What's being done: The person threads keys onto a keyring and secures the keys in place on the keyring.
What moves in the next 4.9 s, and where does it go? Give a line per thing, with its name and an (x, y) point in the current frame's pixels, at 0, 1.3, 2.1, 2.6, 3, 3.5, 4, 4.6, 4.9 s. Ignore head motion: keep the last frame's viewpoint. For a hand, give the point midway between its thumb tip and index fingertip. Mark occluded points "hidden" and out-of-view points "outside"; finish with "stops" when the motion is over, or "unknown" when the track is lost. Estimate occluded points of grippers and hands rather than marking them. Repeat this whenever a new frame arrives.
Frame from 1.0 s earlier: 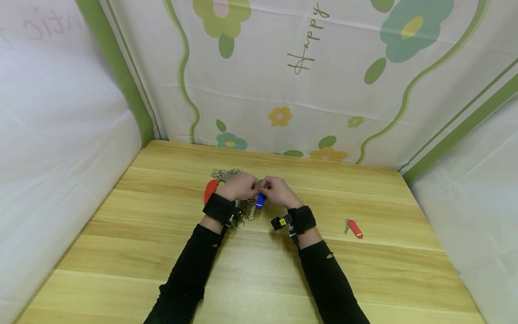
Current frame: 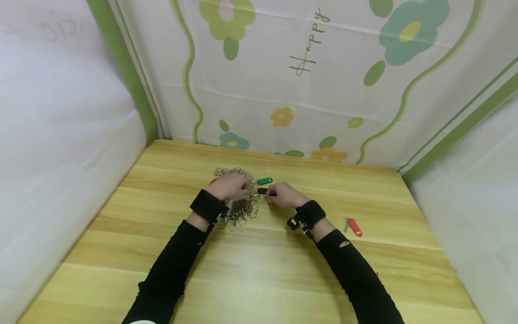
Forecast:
key with blue tag: (270, 198) (266, 209) stops
key with red tag: (353, 227) hidden (348, 223) (352, 225) (347, 223) (333, 214) (311, 199) (282, 189) (275, 192)
left hand: (243, 192) (248, 202) (250, 207) (252, 210) (253, 211) (257, 206) (259, 195) stops
right hand: (267, 199) (323, 210) (347, 219) (353, 221) (350, 216) (334, 208) (316, 197) (283, 183) (274, 184)

